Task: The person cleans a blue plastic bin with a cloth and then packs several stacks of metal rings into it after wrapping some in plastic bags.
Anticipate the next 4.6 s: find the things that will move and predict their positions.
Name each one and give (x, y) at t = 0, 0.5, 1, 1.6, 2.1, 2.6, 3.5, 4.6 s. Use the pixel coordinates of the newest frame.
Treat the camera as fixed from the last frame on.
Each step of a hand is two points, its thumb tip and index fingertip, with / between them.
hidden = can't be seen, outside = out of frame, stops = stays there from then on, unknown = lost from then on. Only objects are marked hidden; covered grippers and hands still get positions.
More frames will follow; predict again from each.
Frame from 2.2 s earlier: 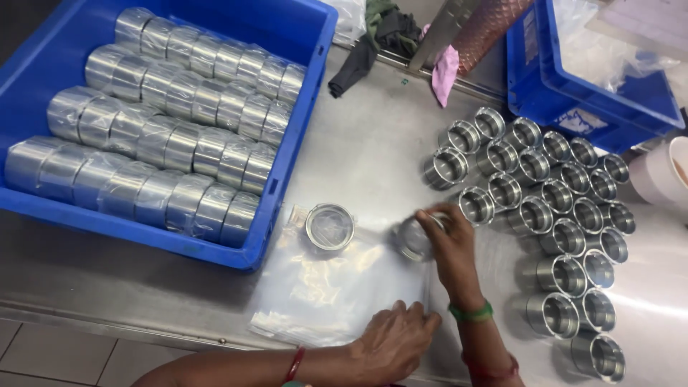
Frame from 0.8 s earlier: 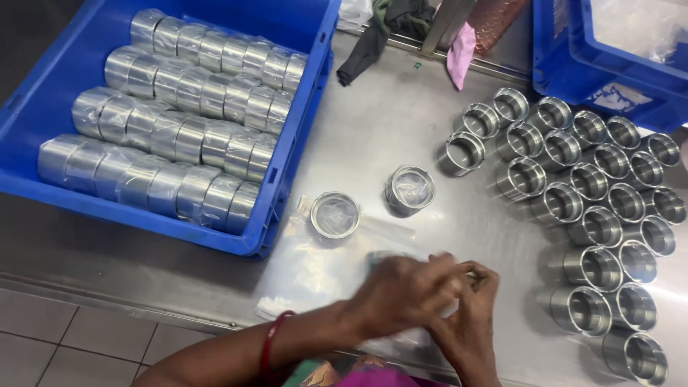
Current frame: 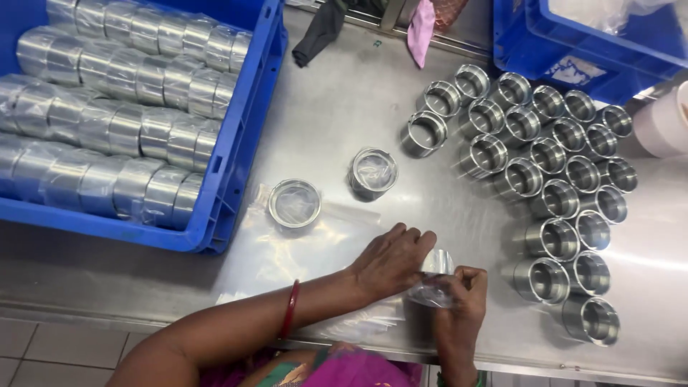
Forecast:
metal ring: (432, 271) (435, 218) (293, 133) stops
metal ring: (424, 133) (424, 133) (406, 135) (405, 270) (385, 267) (386, 267) (409, 240) (320, 98)
metal ring: (440, 100) (440, 100) (440, 100) (440, 100) (440, 100) (440, 100) (440, 100) (428, 227)
left hand: (421, 273)/(420, 247) (409, 317)/(411, 262) (376, 288)/(367, 284) (378, 262)/(372, 269) (384, 242)/(368, 247) (363, 291)/(366, 256) (389, 277)/(386, 249) (377, 291)/(359, 275)
right hand: (435, 289)/(434, 279) (442, 197)/(452, 197) (387, 140)/(400, 129) (397, 268)/(408, 238) (373, 277)/(403, 224) (406, 268)/(411, 254) (409, 229)/(423, 223) (396, 238)/(419, 198)

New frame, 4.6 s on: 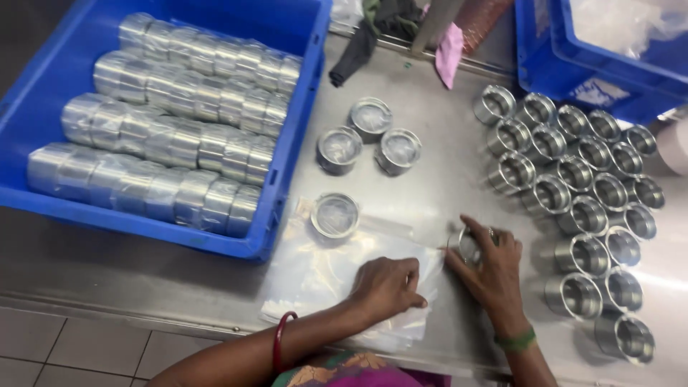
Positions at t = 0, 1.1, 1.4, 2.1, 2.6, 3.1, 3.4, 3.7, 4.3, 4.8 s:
metal ring: (473, 244) (419, 282) (434, 271) (419, 121) (410, 129) stops
metal ring: (495, 104) (495, 104) (495, 104) (495, 104) (487, 117) (465, 262) (428, 284) (375, 287) (394, 317) (402, 259)
left hand: (426, 305)/(408, 289) (412, 294)/(409, 267) (426, 287)/(418, 254) (429, 300)/(432, 283) (415, 297)/(411, 293) (419, 280)/(410, 284) (415, 269)/(406, 266) (474, 289)/(460, 283) (446, 306)/(440, 287) (399, 267)/(390, 246)
right hand: (442, 254)/(464, 217) (433, 292)/(430, 284) (443, 296)/(437, 283) (432, 106)/(430, 107) (463, 120)/(490, 101) (460, 261)/(464, 233) (452, 261)/(442, 267) (424, 292)/(445, 271) (407, 304)/(408, 275) (415, 290)/(407, 272)

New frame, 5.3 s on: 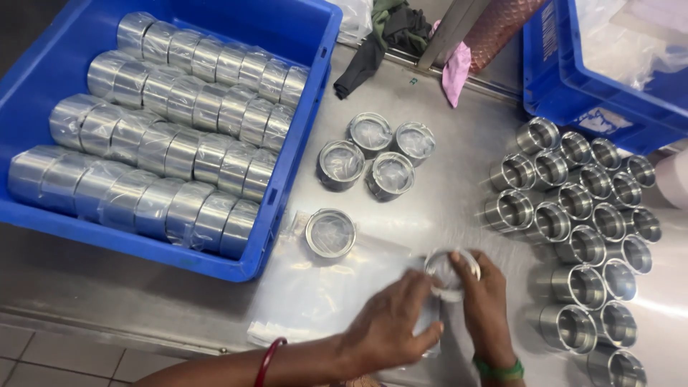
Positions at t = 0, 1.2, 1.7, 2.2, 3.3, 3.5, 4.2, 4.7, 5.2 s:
metal ring: (450, 273) hidden (439, 177) stops
metal ring: (513, 173) hidden hidden (465, 314) (376, 208) (371, 215) (404, 212) stops
metal ring: (509, 211) (509, 211) (509, 211) (509, 211) (509, 211) (509, 211) (471, 281) (453, 300) (466, 313)

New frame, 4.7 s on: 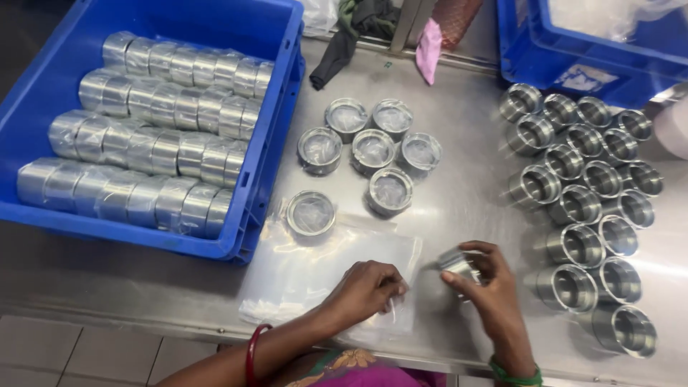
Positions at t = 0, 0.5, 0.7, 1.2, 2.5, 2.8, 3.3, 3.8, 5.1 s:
metal ring: (460, 269) (473, 279) (474, 278) (489, 277) (425, 269) (415, 295) (452, 289) (470, 270) (466, 204)
stack of clear plastic bags: (328, 275) (328, 275) (328, 275) (328, 275) (328, 275) (328, 275) (328, 275) (328, 275) (345, 289)
left hand: (406, 289)/(401, 292) (403, 290)/(393, 293) (390, 279)/(398, 270) (372, 280)/(364, 246) (449, 279)/(437, 271) (502, 320)/(486, 306) (436, 292)/(435, 270) (402, 298)/(401, 271) (314, 287)/(303, 266)
right hand: (444, 275)/(466, 245) (443, 289)/(481, 259) (444, 285)/(481, 253) (401, 246)/(408, 202) (451, 283)/(458, 270) (456, 293)/(461, 281) (456, 296)/(460, 289) (473, 249)/(487, 249) (419, 307)/(426, 286)

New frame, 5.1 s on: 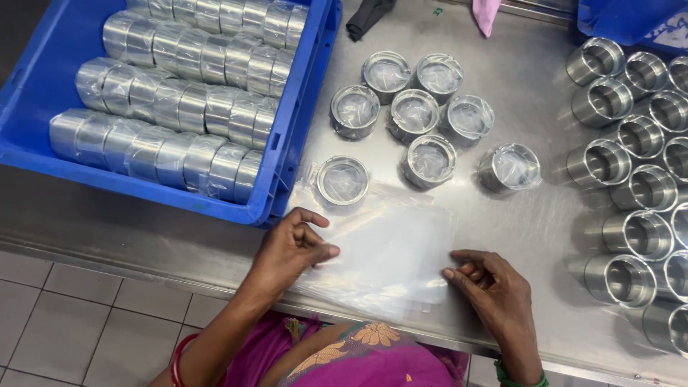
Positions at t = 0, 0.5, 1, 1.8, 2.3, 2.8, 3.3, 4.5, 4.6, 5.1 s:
metal ring: (342, 182) (342, 182) (342, 182) (342, 182) (342, 182) (342, 182) (342, 182) (314, 184) (316, 183) (340, 210)
stack of clear plastic bags: (371, 253) (379, 253) (372, 255) (367, 259) (364, 262) (498, 215) (454, 252) (424, 279) (427, 277) (425, 261)
left hand: (338, 248)/(327, 227) (347, 266)/(332, 222) (409, 246)/(405, 200) (376, 246)/(383, 209) (367, 243)/(403, 225) (443, 182)/(455, 142) (385, 229)/(380, 209) (346, 219)/(337, 174) (339, 217)/(338, 163) (365, 244)/(358, 166)
right hand: (448, 275)/(457, 254) (451, 269)/(458, 253) (449, 268)/(456, 250) (454, 268)/(461, 253) (456, 266)/(463, 251) (590, 323)/(532, 230) (581, 320)/(512, 253) (449, 287)/(457, 284) (453, 286)/(460, 283) (446, 272)/(456, 268)

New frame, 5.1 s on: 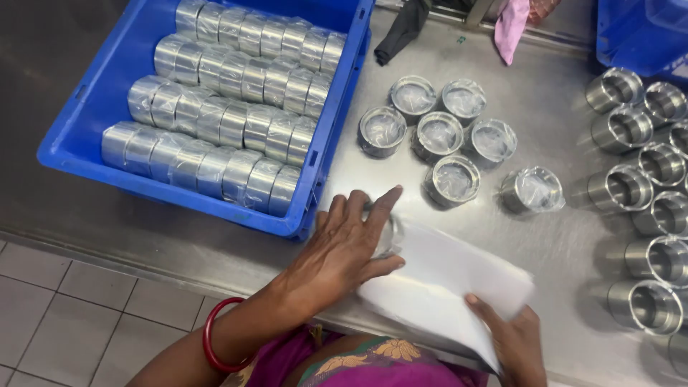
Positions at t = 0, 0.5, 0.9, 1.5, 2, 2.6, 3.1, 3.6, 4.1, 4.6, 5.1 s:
metal ring: (490, 143) (490, 143) (490, 143) (490, 143) (490, 143) (490, 143) (490, 143) (490, 143) (490, 143) (490, 143) (471, 122)
metal ring: (453, 181) (453, 181) (453, 181) (459, 174) (511, 207) outside (328, 2) (339, 14) hidden hidden hidden
metal ring: (532, 191) (532, 191) (513, 178) (449, 215) (500, 236) outside (351, 5) (360, 14) (331, 26) (331, 26) (343, 15)
metal ring: (376, 229) (349, 215) (349, 240) stops
stack of clear plastic bags: (446, 285) (400, 264) (392, 252) stops
left hand: (396, 264)/(393, 189) (371, 261)/(378, 203) (415, 235)/(415, 196) (438, 240)/(443, 209) (494, 239)/(513, 200) outside (322, 27)/outside (358, 44)/outside (314, 35)/(322, 32) (309, 24)/(305, 42) (351, 14)/outside
right hand: (467, 297)/(476, 293) (450, 257)/(469, 242) (481, 193)/(516, 162) (435, 190)/(462, 139) (490, 219)/(490, 171) (527, 215)/(491, 179) (480, 232)/(471, 211) (486, 242)/(478, 226) (519, 223)/(507, 207) (498, 165)/(517, 140) (446, 146)/(477, 106)

